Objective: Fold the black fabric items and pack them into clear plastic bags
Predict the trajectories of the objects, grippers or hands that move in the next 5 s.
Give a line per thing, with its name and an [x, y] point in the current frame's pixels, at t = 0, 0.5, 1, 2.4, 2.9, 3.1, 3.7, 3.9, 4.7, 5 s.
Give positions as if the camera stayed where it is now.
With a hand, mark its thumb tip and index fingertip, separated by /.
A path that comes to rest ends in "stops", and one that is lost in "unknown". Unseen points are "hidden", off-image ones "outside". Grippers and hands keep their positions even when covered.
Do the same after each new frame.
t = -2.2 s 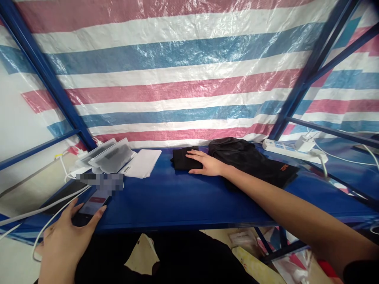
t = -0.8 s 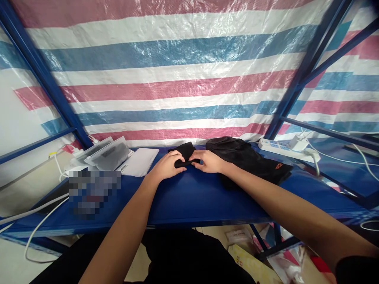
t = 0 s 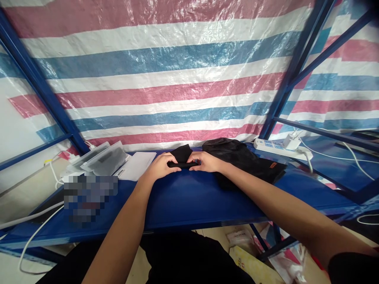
black fabric item: [183, 157] [183, 159] [182, 159] [185, 162] [183, 164] [188, 165] [187, 162] [187, 162] [176, 165] [172, 167]
left hand: [181, 169]/[178, 165] [177, 161]/[177, 161] [176, 160]/[178, 160] [176, 160]/[181, 159] [180, 161]/[181, 156] [181, 164]/[187, 157] [184, 168]/[187, 157] [184, 168]/[186, 156] [176, 161]/[179, 156] [173, 161]/[176, 163]
right hand: [189, 171]/[188, 165] [189, 162]/[187, 159] [191, 159]/[188, 161] [189, 170]/[186, 160] [188, 159]/[188, 158] [188, 158]/[188, 159] [189, 170]/[184, 155] [190, 170]/[184, 155] [185, 171]/[177, 158] [185, 176]/[175, 168]

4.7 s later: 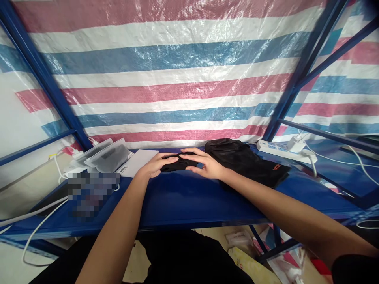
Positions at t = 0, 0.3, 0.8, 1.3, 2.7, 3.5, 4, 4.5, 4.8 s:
black fabric item: [179, 163] [175, 166] [187, 150] [187, 153] [181, 152] [183, 157] [190, 144] [190, 159] [191, 160]
clear plastic bag: [138, 162] [138, 162] [143, 161] [145, 160] [161, 150] [176, 144] [177, 137] [178, 147] [182, 146]
left hand: [179, 160]/[182, 155] [176, 159]/[179, 162] [152, 151]/[149, 153] [145, 156]/[145, 152] [170, 156]/[168, 145] [184, 165]/[189, 145] [172, 143]/[155, 133] [184, 153]/[174, 146] [183, 151]/[174, 143]
right hand: [188, 170]/[180, 156] [188, 175]/[179, 166] [193, 155]/[190, 148] [191, 156]/[189, 150] [188, 158]/[185, 150] [185, 166]/[177, 162] [194, 147]/[193, 139] [189, 157]/[188, 150] [191, 157]/[193, 150]

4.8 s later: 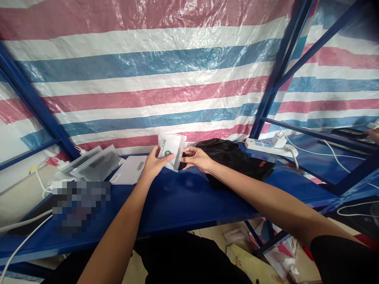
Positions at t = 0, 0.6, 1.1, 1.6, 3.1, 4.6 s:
black fabric item: [181, 163] hidden hidden [165, 151] hidden [172, 160]
clear plastic bag: [171, 150] [177, 141] [177, 147] [163, 151] [171, 154] [172, 159]
left hand: [173, 155]/[164, 147] [180, 157]/[179, 164] [188, 165]/[185, 168] [158, 157]/[155, 159] [175, 161]/[177, 160] [159, 153]/[157, 150]
right hand: [180, 160]/[183, 153] [184, 149]/[189, 147] [180, 149]/[181, 152] [187, 156]/[184, 150] [178, 160]/[176, 161] [187, 146]/[190, 149]

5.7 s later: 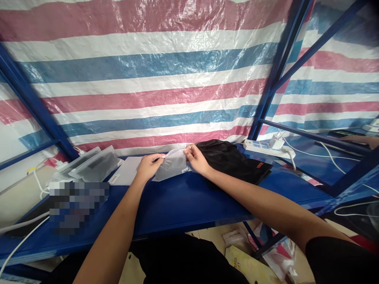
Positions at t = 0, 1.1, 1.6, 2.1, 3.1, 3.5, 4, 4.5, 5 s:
black fabric item: [173, 165] [120, 159] [123, 160] [115, 162] stops
clear plastic bag: [172, 163] [120, 158] [123, 159] [115, 161] stops
black fabric item: [230, 160] [230, 160] [230, 160] [231, 161] [169, 178] [173, 177] [175, 175] [169, 177] [177, 175]
left hand: [164, 158]/[166, 156] [114, 154]/[108, 151] [116, 154]/[114, 145] [159, 158]/[162, 155] [148, 162]/[146, 153] [163, 166]/[165, 158] [162, 166]/[163, 164] [210, 191]/[208, 187] [175, 168]/[177, 163]
right hand: [184, 150]/[187, 152] [183, 151]/[186, 150] [186, 154]/[188, 151] [198, 158]/[198, 151] [178, 178]/[174, 171] [182, 168]/[179, 158] [183, 166]/[182, 164] [190, 160]/[189, 152] [182, 144]/[174, 138]

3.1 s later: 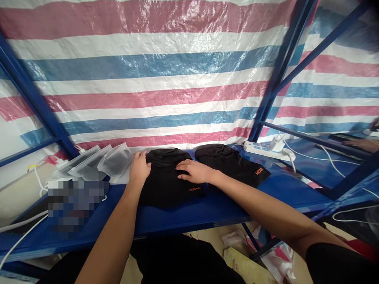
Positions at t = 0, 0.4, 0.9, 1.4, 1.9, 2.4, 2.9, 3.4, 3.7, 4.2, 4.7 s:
black fabric item: [169, 178] [173, 177] [175, 175] [170, 178] [177, 176] [162, 180] [159, 185] [162, 184] [161, 171] [164, 166] [172, 167]
left hand: [148, 162]/[147, 152] [163, 167]/[166, 159] [163, 166]/[163, 164] [209, 192]/[208, 189] [176, 169]/[178, 163] [152, 181]/[155, 175] [177, 221]/[170, 192] [165, 213]/[174, 203] [163, 160]/[162, 156] [162, 167]/[163, 161] [175, 169]/[170, 159]
right hand: [178, 178]/[174, 171] [182, 168]/[179, 159] [184, 167]/[182, 164] [190, 161]/[189, 153] [182, 145]/[175, 139] [156, 148]/[154, 147] [153, 170]/[147, 165] [169, 162]/[166, 166] [170, 161]/[164, 158] [162, 159]/[164, 153] [176, 171]/[172, 160]

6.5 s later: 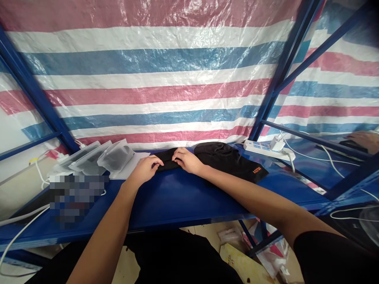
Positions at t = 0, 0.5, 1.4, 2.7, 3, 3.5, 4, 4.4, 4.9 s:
black fabric item: [168, 159] [167, 159] [170, 163] [170, 166] [171, 164] [175, 164] [177, 162] [177, 165] [167, 165]
left hand: [159, 165]/[164, 166] [164, 168]/[163, 165] [160, 162]/[166, 163] [167, 163]/[167, 164] [165, 161]/[170, 155] [173, 169]/[172, 162] [173, 168]/[172, 162] [173, 174]/[174, 164] [169, 175]/[169, 158]
right hand: [177, 160]/[172, 161] [177, 166]/[174, 163] [178, 158]/[175, 159] [175, 160]/[182, 162] [175, 158]/[182, 163] [176, 165]/[173, 162] [179, 169]/[173, 157] [176, 173]/[169, 159] [175, 175]/[165, 173]

